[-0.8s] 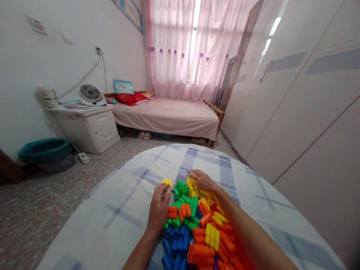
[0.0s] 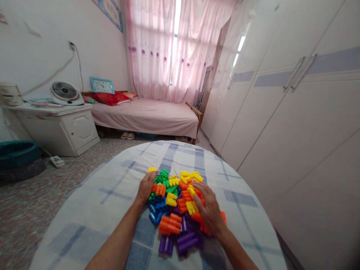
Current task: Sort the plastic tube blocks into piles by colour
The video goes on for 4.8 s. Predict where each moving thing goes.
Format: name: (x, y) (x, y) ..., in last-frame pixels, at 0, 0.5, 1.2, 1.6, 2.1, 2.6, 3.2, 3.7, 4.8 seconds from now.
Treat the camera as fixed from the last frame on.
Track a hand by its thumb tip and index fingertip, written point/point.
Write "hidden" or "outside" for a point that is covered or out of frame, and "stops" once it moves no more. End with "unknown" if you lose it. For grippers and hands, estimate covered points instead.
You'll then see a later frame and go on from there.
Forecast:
pile of colourful plastic tube blocks: (180, 208) (178, 209) (179, 218) (178, 218) (177, 217) (179, 229) (178, 227) (179, 208) (177, 203)
left hand: (154, 173)/(159, 174) (162, 190)/(163, 184) (184, 206)/(186, 201) (147, 228)/(145, 212) (168, 208)/(165, 197) (180, 211)/(183, 211) outside/(163, 248) (173, 217)/(173, 197) (172, 172)/(174, 169)
right hand: (195, 200)/(193, 189) (200, 202)/(202, 193) (196, 194)/(186, 191) (218, 228)/(215, 218) (194, 209)/(195, 200) (185, 210)/(180, 200) outside/(185, 240) (183, 213)/(181, 196) (190, 174)/(186, 170)

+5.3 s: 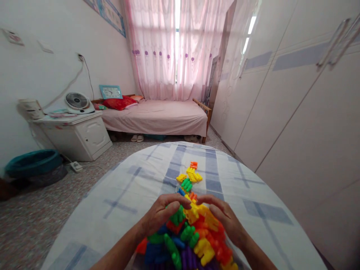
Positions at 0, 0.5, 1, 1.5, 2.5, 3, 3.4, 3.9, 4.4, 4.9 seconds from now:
pile of colourful plastic tube blocks: (187, 231) (184, 217) (181, 238) (184, 258) (189, 252) outside (189, 262) (192, 234) (189, 227) (190, 219)
left hand: (180, 198)/(189, 202) (173, 175)/(175, 170) (185, 184)/(190, 180) (165, 236)/(170, 213) (180, 213)/(185, 203) (196, 250)/(201, 222) outside (186, 258)/(187, 230) (176, 218)/(170, 192) (179, 262)/(173, 213)
right hand: (208, 201)/(198, 197) (194, 166)/(192, 164) (185, 185)/(182, 187) (211, 251)/(207, 225) (205, 226)/(204, 210) unknown

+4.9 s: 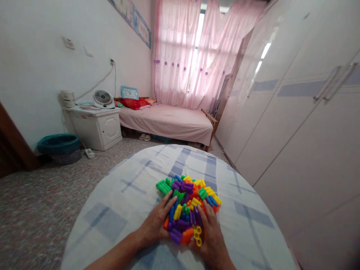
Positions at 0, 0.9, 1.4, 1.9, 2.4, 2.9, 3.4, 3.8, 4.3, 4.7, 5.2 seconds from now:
pile of colourful plastic tube blocks: (188, 204) (188, 200) (188, 201) (186, 201) (186, 202) (186, 202) (186, 202) (186, 198) (188, 191) stops
left hand: (176, 234)/(176, 197) (166, 183)/(163, 175) (176, 178)/(177, 174) (196, 184)/(200, 180) (135, 226)/(136, 208) (133, 226)/(134, 209) (145, 233)/(146, 209) (169, 233)/(177, 198) (185, 199)/(184, 180) (184, 181)/(180, 169) (164, 202)/(170, 186)
right hand: (191, 237)/(199, 208) (216, 192)/(217, 188) (205, 192)/(204, 187) unknown

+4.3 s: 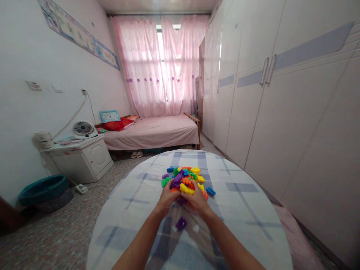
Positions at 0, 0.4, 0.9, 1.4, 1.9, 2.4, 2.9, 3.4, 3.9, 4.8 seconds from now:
left hand: (183, 193)/(178, 178) (178, 179)/(173, 170) (167, 204)/(169, 189) (179, 197)/(177, 193) (182, 198)/(179, 195) (176, 174)/(173, 173) (170, 217)/(173, 201) (184, 199)/(182, 198) (182, 164)/(183, 170) (179, 175)/(179, 171)
right hand: (182, 192)/(188, 180) (191, 180)/(195, 171) (187, 230)/(186, 203) (179, 212)/(181, 193) (176, 207)/(176, 197) (184, 177)/(186, 171) (197, 211)/(196, 194) (183, 206)/(182, 195) (186, 169)/(186, 165) (191, 182)/(190, 177)

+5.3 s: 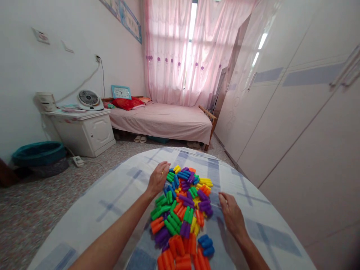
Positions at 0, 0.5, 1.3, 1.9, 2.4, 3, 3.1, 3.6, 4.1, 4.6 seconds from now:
pile of colourful plastic tube blocks: (182, 211) (181, 209) (180, 223) (182, 218) stops
left hand: (168, 166)/(172, 164) (177, 167)/(182, 168) (148, 197)/(153, 192) (113, 247)/(115, 226) stops
right hand: (221, 197)/(217, 195) (196, 172)/(195, 168) unknown

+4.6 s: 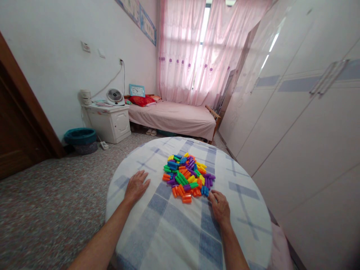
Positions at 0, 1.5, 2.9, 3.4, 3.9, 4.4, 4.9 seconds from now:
green tube block: hidden (194, 185) (194, 185) (192, 182) (193, 188) (196, 190) (211, 185)
purple tube block: hidden (187, 188) (186, 188) (187, 188) (187, 189) (188, 188) (176, 176)
left hand: (149, 180)/(148, 174) (149, 180)/(148, 174) (188, 191)/(189, 188) (187, 187)/(189, 186) (187, 184)/(189, 185) (189, 191)/(190, 183) (178, 177)/(177, 172)
right hand: (211, 193)/(207, 198) (211, 193)/(208, 195) (213, 195)/(209, 194) (199, 187)/(195, 180) (194, 193)/(195, 183) (195, 193)/(196, 185) (209, 187)/(211, 184)

